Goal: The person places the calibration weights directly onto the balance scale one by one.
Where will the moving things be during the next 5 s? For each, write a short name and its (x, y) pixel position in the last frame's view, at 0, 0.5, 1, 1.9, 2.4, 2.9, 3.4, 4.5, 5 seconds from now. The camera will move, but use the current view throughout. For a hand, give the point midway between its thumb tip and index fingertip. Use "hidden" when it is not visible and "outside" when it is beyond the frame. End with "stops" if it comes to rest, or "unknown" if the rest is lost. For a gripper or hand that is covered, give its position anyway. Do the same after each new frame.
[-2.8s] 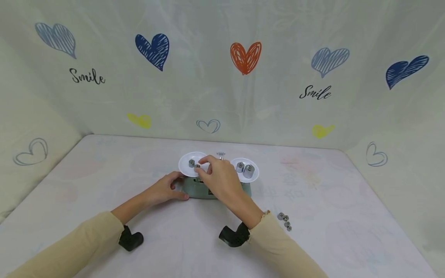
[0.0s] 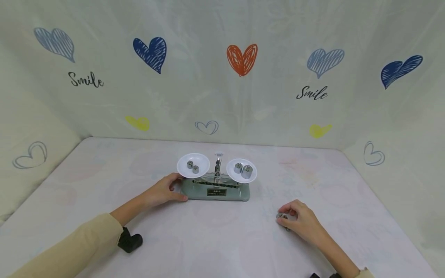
larger steel calibration weight: (280, 216) (280, 215) (281, 212) (258, 199) (226, 187) (204, 176) (192, 168) stops
right hand: (277, 219) (277, 220) (278, 216) (256, 203) (222, 193) (200, 181) (186, 173) (186, 169) (195, 172)

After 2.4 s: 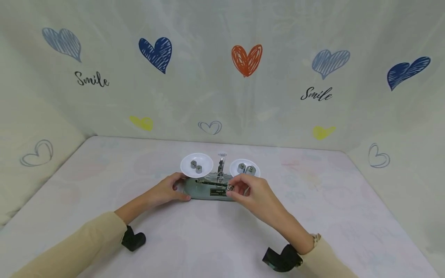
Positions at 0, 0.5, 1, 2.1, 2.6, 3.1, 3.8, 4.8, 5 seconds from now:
larger steel calibration weight: (229, 188) (208, 176) (195, 168) stops
right hand: (225, 193) (204, 181) (190, 172) (189, 169) (199, 172) (247, 182) (288, 208) (288, 222) (287, 223)

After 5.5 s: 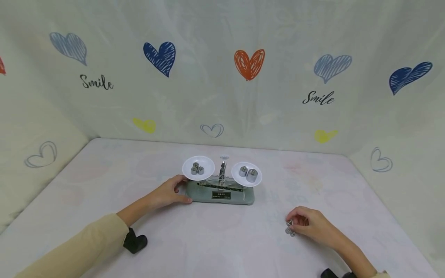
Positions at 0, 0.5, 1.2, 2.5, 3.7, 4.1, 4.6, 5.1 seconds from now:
small steel calibration weight: (289, 223) (288, 215) (255, 196) (198, 172) stops
right hand: (288, 227) (287, 220) (252, 201) (194, 176) (232, 181) (263, 187) (284, 208) (287, 224)

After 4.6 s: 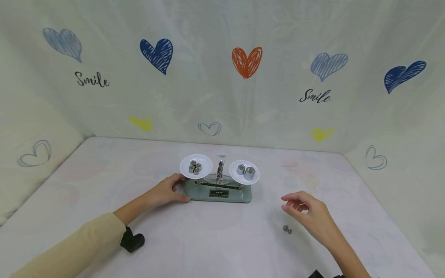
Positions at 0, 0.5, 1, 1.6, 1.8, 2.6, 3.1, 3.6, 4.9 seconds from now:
small steel calibration weight: (286, 228) (286, 228) (286, 228) (286, 227) (286, 227) (285, 227) (282, 215) (265, 204) (214, 176)
right hand: (282, 206) (285, 222) (283, 230) (284, 232) (285, 233) (284, 231) (281, 219) (264, 209) (211, 181)

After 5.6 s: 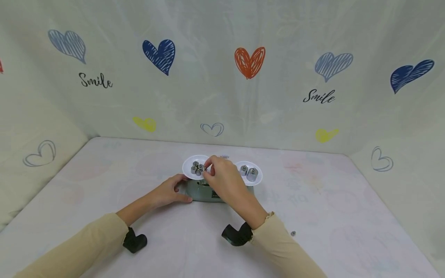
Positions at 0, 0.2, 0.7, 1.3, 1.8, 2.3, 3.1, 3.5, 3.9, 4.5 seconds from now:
tiny steel calibration weight: (293, 233) (293, 233) (293, 233) (293, 233) (293, 233) (293, 233) (293, 233) (293, 233) (294, 232) (287, 222)
right hand: (201, 172) (201, 172) (200, 172) (209, 176) (241, 188) (280, 206) (292, 235) (292, 237) (291, 236) (285, 226)

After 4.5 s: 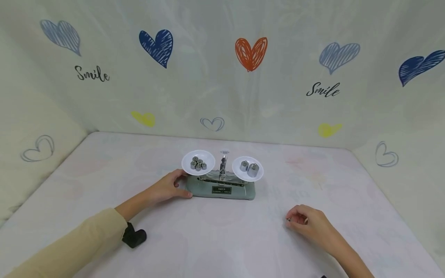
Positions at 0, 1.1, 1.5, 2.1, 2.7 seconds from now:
tiny steel calibration weight: (289, 220) (232, 177) (215, 157) (201, 152) (202, 158)
right hand: (286, 223) (229, 183) (212, 161) (199, 154) (199, 159)

